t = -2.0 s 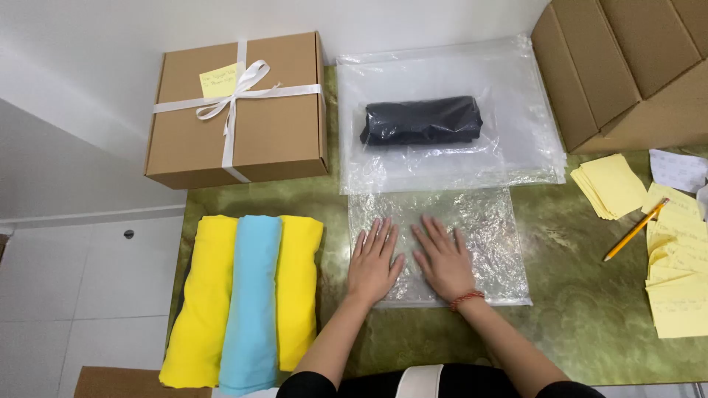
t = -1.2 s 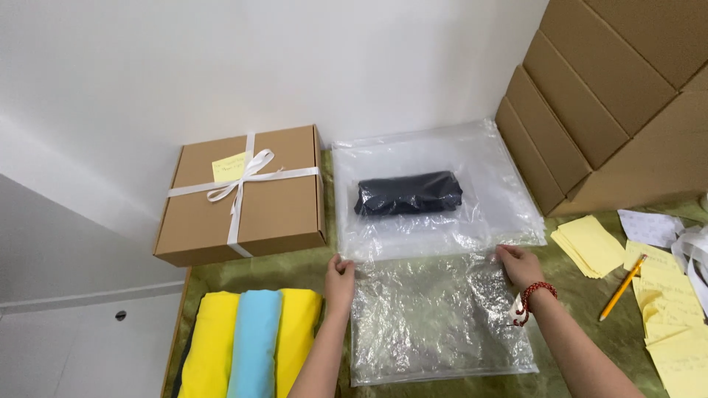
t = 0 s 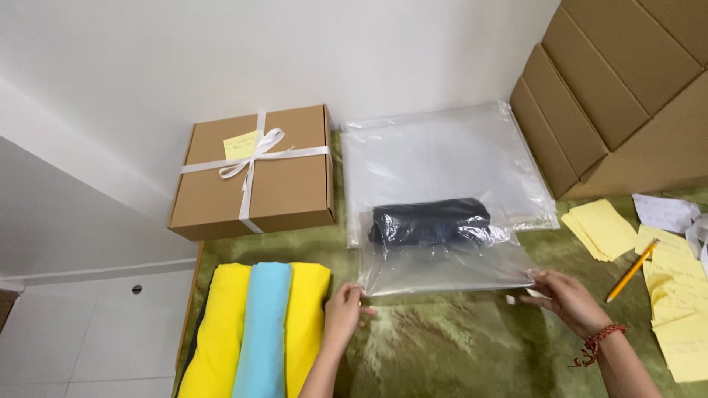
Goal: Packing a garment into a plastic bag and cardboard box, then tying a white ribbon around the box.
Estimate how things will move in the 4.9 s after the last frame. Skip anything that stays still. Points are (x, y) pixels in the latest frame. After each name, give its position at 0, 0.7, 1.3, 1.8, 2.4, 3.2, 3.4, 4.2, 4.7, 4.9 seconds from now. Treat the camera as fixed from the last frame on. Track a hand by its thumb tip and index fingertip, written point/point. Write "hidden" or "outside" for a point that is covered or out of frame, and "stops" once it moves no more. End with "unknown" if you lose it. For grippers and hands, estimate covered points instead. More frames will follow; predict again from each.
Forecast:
clear plastic bag: (440, 256) (440, 279) (445, 278) (443, 280) (446, 289) stops
dark rolled garment in plastic: (430, 223) (434, 244) (435, 244) (435, 251) (441, 260) stops
left hand: (358, 290)/(368, 297) (363, 316)/(357, 317) (372, 230)/(368, 234) (361, 228)/(365, 231) (387, 236)/(385, 237) (414, 233)/(406, 217) (450, 275)/(436, 237) (440, 261)/(418, 219) (508, 91)/(514, 47) outside
right hand: (540, 274)/(526, 279) (528, 297)/(529, 299) (480, 205)/(491, 217) (495, 220)/(493, 224) (479, 227)/(485, 232) (484, 217)/(489, 202) (439, 247)/(440, 231) (512, 201)/(530, 174) outside unknown

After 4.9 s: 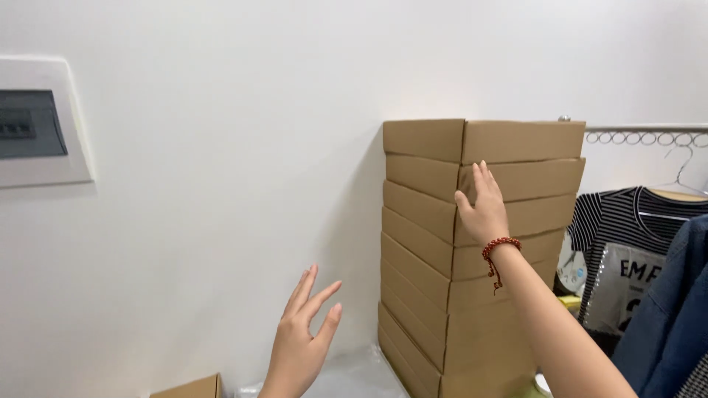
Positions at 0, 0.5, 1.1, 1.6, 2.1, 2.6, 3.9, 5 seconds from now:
plain brown cardboard box: (481, 140) (478, 132) (478, 134) (451, 158) (355, 276) outside outside outside
left hand: (338, 307)/(341, 284) (327, 257)/(335, 241) (303, 239)/(299, 210) (337, 236)/(315, 231) (238, 352)/(242, 341) outside outside outside
right hand: (459, 193)/(476, 164) (468, 161)/(471, 119) (450, 169)/(462, 121) (377, 256)/(377, 212) (317, 392)/(297, 367) outside (397, 392)/(393, 381) outside

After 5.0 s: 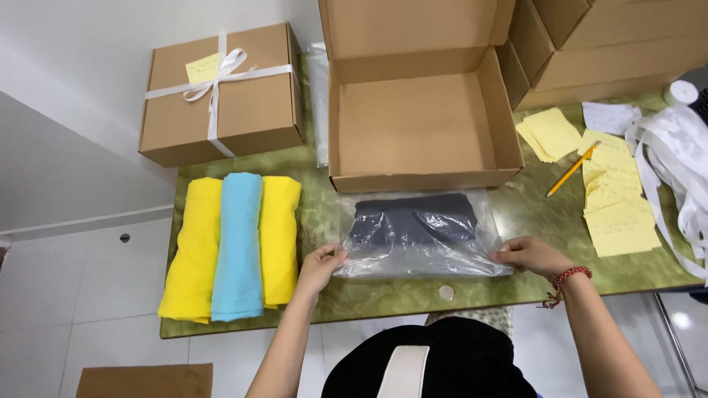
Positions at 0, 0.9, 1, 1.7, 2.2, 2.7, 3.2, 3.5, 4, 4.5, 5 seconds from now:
clear plastic bag: (418, 238) (429, 265) (432, 262) (427, 143) (417, 136) (417, 136) (417, 136) (417, 136) hidden hidden hidden
dark rolled garment in plastic: (413, 222) (427, 251) (429, 248) (428, 127) (412, 118) (412, 118) (412, 118) (412, 118) hidden hidden hidden
plain brown cardboard box: (418, 116) (418, 116) (418, 116) (418, 116) (418, 116) (415, 75) (420, 73) (428, 75) (420, 114) (419, 108) (436, 58)
left hand: (349, 254)/(338, 247) (353, 244)/(351, 244) (352, 244)/(351, 244) (353, 125)/(353, 125) (345, 124)/(340, 111) (337, 146)/(328, 120) (311, 124)/(314, 111) (301, 128)/(305, 115) (336, 167)/(329, 152) (330, 158)/(326, 148) (294, 62)/(305, 53)
right hand: (493, 257)/(503, 264) (504, 246)/(507, 244) (512, 241)/(514, 239) (499, 111)/(501, 109) (485, 90)/(485, 87) outside outside (582, 39)/outside (528, 169)/(513, 164) (525, 158)/(520, 142) (557, 49)/(569, 24)

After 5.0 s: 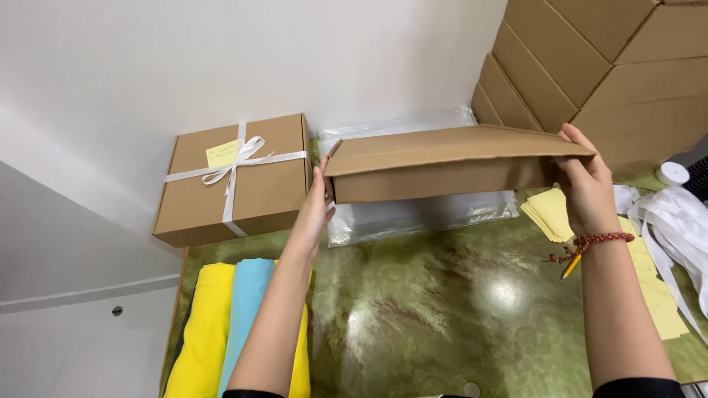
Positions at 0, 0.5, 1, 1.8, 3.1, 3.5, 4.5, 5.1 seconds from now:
plain brown cardboard box: (448, 161) (441, 122) (443, 123) (436, 189) (458, 292) (453, 287) stops
white ribbon: hidden hidden hidden hidden hidden hidden outside (680, 378)
left hand: (316, 168)/(324, 154) (314, 114)/(320, 104) (334, 115)/(326, 104) (342, 190)/(361, 204) (385, 334)/(361, 319) (574, 311)/(559, 291) outside/(707, 356) (692, 362)/(679, 347)
right hand: (559, 152)/(565, 129) (588, 73)/(557, 70) (571, 89)/(546, 85) (547, 175)/(524, 182) (599, 325)/(581, 320) outside outside outside

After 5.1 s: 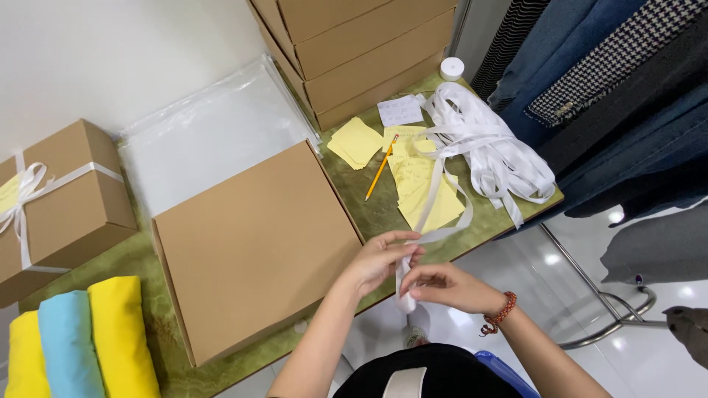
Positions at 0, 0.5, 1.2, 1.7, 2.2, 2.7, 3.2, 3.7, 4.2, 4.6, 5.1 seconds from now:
white ribbon: (407, 263) (337, 265) (300, 290) (326, 393) (282, 388) (259, 349) (263, 365) (222, 280) (173, 289) (196, 333) (230, 302)
left hand: (416, 247)/(419, 235) (263, 310)/(271, 300) (29, 283)/(34, 269) (228, 292)/(233, 277) (290, 391)/(317, 364) (231, 370)/(260, 330) outside/(228, 395) (54, 341)/(58, 357) outside/(15, 370) (24, 365)/(35, 378) (92, 349)/(97, 357)
right hand: (409, 292)/(400, 290) (426, 199)/(404, 206) (585, 291)/(587, 263) (482, 337)/(472, 305) (329, 345)/(316, 311) (260, 350)/(269, 344) (312, 361)/(313, 345) (429, 243)/(452, 268) (377, 236)/(401, 258) (326, 255)/(334, 268) (360, 252)/(364, 260)

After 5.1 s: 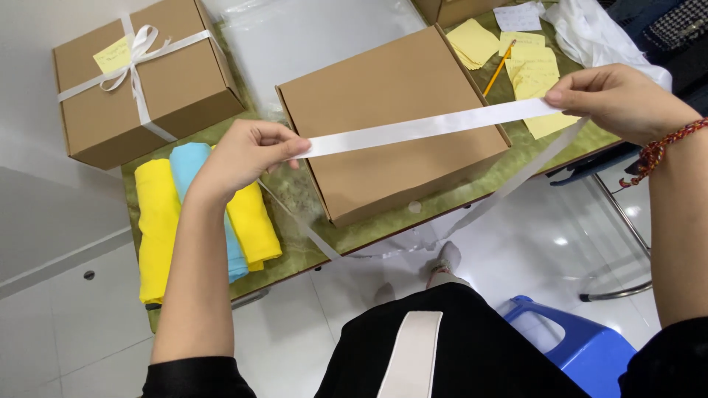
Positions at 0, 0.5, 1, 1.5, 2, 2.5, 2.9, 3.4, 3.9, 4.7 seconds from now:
plain brown cardboard box: (392, 122) (392, 122) (392, 122) (392, 122) (392, 122) (387, 118) (394, 111) (418, 96) (387, 24) (364, 12)
white ribbon: (426, 127) (394, 133) (387, 126) (391, 123) (386, 127) (386, 131) (383, 115) (385, 82) (285, 162) (306, 140)
left hand: (310, 144)/(307, 157) (297, 165)/(300, 174) (299, 158)/(299, 173) (302, 150)/(301, 165) (287, 158)/(291, 166) (288, 163)/(293, 165) (290, 151)/(296, 156) (281, 160)/(287, 167) (287, 127)/(296, 130) (273, 126)/(282, 123)
right hand: (549, 99)/(547, 111) (482, 101)/(488, 106) (463, 87)/(469, 97) (470, 88)/(471, 96) (468, 96)/(465, 105) (465, 98)/(466, 104) (471, 90)/(462, 95) (471, 39)/(462, 40) (470, 29)/(461, 20) (461, 27)/(453, 46)

